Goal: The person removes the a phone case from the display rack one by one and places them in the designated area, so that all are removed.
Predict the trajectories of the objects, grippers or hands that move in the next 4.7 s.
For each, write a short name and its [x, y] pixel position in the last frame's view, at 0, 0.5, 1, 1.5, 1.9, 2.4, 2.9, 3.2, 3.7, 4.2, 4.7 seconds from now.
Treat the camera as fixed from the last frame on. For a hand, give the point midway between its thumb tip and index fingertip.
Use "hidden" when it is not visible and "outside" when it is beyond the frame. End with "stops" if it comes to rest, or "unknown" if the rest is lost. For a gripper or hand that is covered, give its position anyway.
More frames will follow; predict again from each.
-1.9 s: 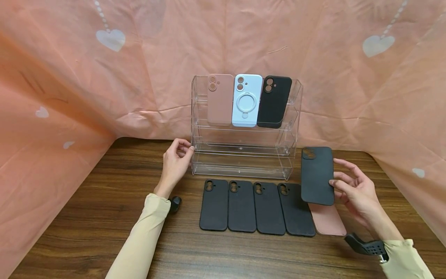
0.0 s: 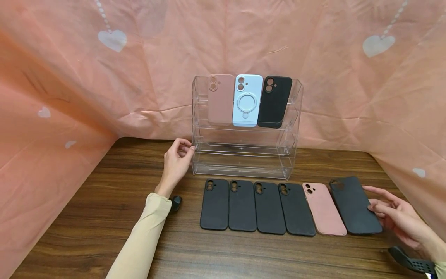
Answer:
left hand: [197, 146] [197, 147] [197, 147] [197, 147] [197, 147] [197, 132] [204, 117] [207, 109] [213, 97] [214, 93] [215, 90]
right hand: [372, 196] [366, 200] [362, 201] [361, 204] [357, 193] [340, 177] [320, 165] [309, 160] [299, 154] stops

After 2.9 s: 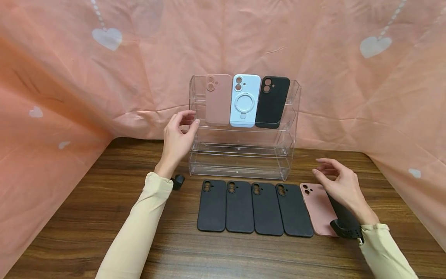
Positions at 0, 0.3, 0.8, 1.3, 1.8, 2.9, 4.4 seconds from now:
pink phone case: [218, 99] [218, 99] [218, 99] [218, 99] [219, 100] [217, 91] [215, 129]
left hand: [201, 117] [204, 109] [211, 97] [211, 93] [213, 90] [209, 86] [207, 122]
right hand: [318, 166] [307, 160] [296, 154] [294, 153] [293, 154] stops

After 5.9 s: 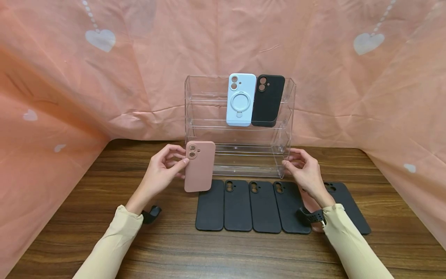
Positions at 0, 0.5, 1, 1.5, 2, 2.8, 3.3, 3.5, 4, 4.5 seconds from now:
pink phone case: [199, 166] [194, 178] [186, 188] [183, 197] [182, 201] [182, 202] [182, 203] [188, 205] stops
left hand: [191, 156] [187, 166] [182, 175] [180, 182] [178, 186] [181, 192] [181, 190] [181, 182] [194, 159] [208, 140]

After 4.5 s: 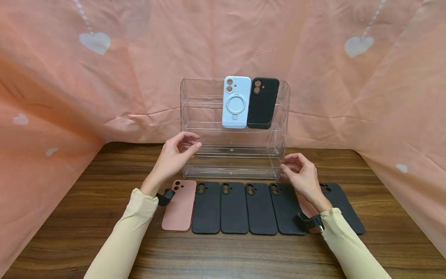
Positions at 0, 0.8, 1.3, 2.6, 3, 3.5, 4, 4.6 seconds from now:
light blue phone case with ring stand: [236, 102] [236, 102] [236, 102] [237, 102] [235, 101] [236, 99] [232, 94] [226, 106]
left hand: [204, 142] [221, 126] [226, 111] [229, 100] [228, 101] [229, 99] [223, 97] [216, 109]

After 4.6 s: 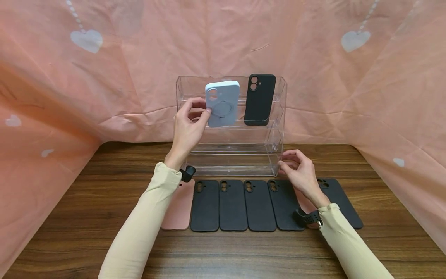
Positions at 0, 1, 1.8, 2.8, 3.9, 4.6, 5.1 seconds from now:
light blue phone case with ring stand: [222, 104] [212, 122] [200, 142] [182, 163] [165, 178] [154, 187] [151, 194]
left hand: [213, 107] [201, 120] [191, 137] [172, 157] [156, 169] [147, 175] [145, 180]

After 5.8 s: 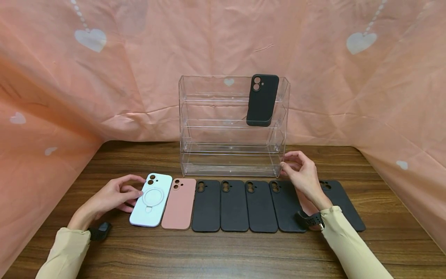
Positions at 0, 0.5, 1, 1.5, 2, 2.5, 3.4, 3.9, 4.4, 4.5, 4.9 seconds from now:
light blue phone case with ring stand: [151, 200] [152, 201] [152, 202] [153, 203] [153, 203] [159, 208] stops
left hand: [148, 187] [150, 188] [150, 190] [151, 192] [152, 182] [166, 170] [189, 152] [201, 142] [216, 130] [219, 127] [232, 117]

